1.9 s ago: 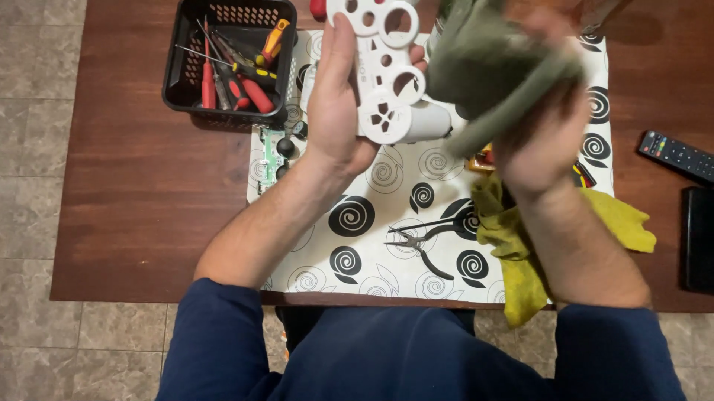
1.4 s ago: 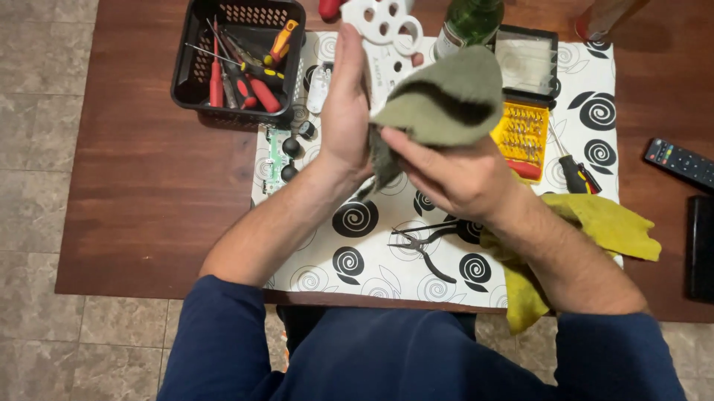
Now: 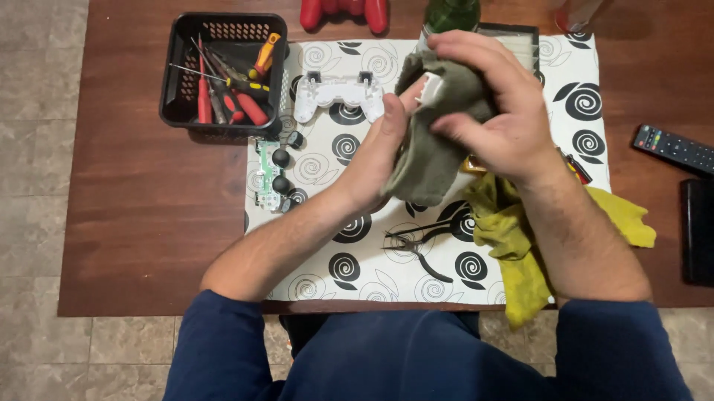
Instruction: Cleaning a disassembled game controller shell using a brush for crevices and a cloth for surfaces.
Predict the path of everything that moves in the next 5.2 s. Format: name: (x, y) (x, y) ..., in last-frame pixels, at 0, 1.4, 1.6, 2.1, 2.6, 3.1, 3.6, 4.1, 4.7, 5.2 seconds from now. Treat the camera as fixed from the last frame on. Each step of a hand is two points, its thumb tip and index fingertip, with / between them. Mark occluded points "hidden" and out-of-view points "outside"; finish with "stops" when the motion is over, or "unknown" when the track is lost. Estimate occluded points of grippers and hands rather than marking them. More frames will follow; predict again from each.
white controller front shell: (424, 100) (387, 165) (387, 163) (374, 133) (395, 148) (408, 142) (401, 151) (409, 145) (436, 93) (452, 79)
dark green cloth: (437, 128) (448, 152) (434, 170) (450, 163) (462, 138) (431, 176) (434, 168) (442, 168) (469, 127) (543, 68)
left hand: (388, 98)/(451, 73) (399, 175)/(419, 122) (409, 172)/(426, 125) (365, 137)/(379, 63) (401, 154)/(415, 94) (430, 175)/(444, 127) (423, 171)/(444, 125) (422, 160)/(447, 116) (405, 157)/(420, 72) (409, 137)/(411, 87)
right hand: (428, 118)/(440, 49) (443, 147)/(432, 110) (429, 147)/(437, 113) (460, 132)/(453, 95) (461, 154)/(469, 66) (435, 111)/(432, 121) (448, 94)/(446, 125) (443, 106)/(431, 110) (510, 48)/(498, 46) (549, 96)/(610, 27)

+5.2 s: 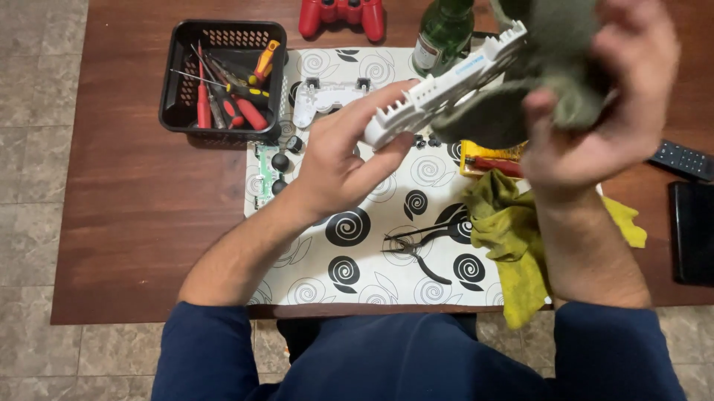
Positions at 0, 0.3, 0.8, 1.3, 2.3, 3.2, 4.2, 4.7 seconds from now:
white controller front shell: (448, 84) (428, 96) (411, 102) (413, 107) (417, 112) (440, 77) (439, 81) (433, 77)
dark green cloth: (535, 72) (489, 58) (464, 50) (459, 52) (466, 46) (455, 125) (458, 118) (445, 123)
left hand: (407, 140)/(409, 91) (410, 136)/(409, 92) (408, 126)/(401, 88) (419, 131)/(409, 86) (407, 132)/(412, 91) (418, 135)/(417, 89) (406, 133)/(419, 94) (406, 127)/(410, 87)
right hand: (542, 99)/(598, 34) (477, 117)/(512, 45) (462, 103)/(494, 46) (452, 94)/(495, 44) (481, 92)/(493, 71) (445, 112)/(456, 94) (478, 75)/(478, 75) (458, 75)/(468, 68)

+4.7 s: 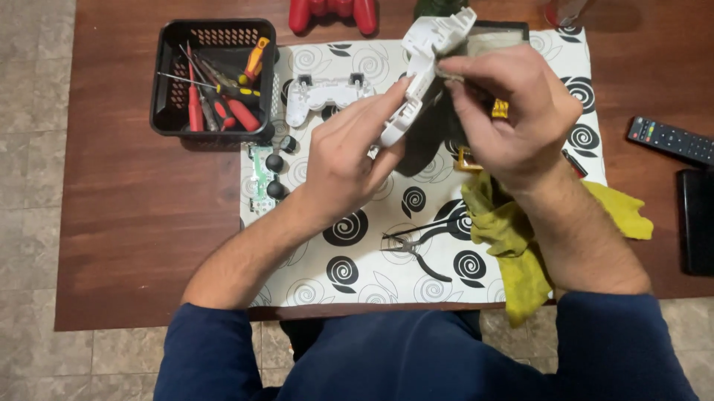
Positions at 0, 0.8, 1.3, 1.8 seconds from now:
white controller front shell: (424, 72) (422, 71) (431, 95) (428, 67)
dark green cloth: (437, 120) (411, 149) (446, 147) (540, 91)
left hand: (399, 125)/(400, 85) (403, 124)/(404, 89) (409, 146)/(418, 92) (394, 126)/(400, 78)
right hand: (450, 70)/(459, 63) (420, 119)/(416, 102) (459, 76)/(492, 36) (630, 13)/outside

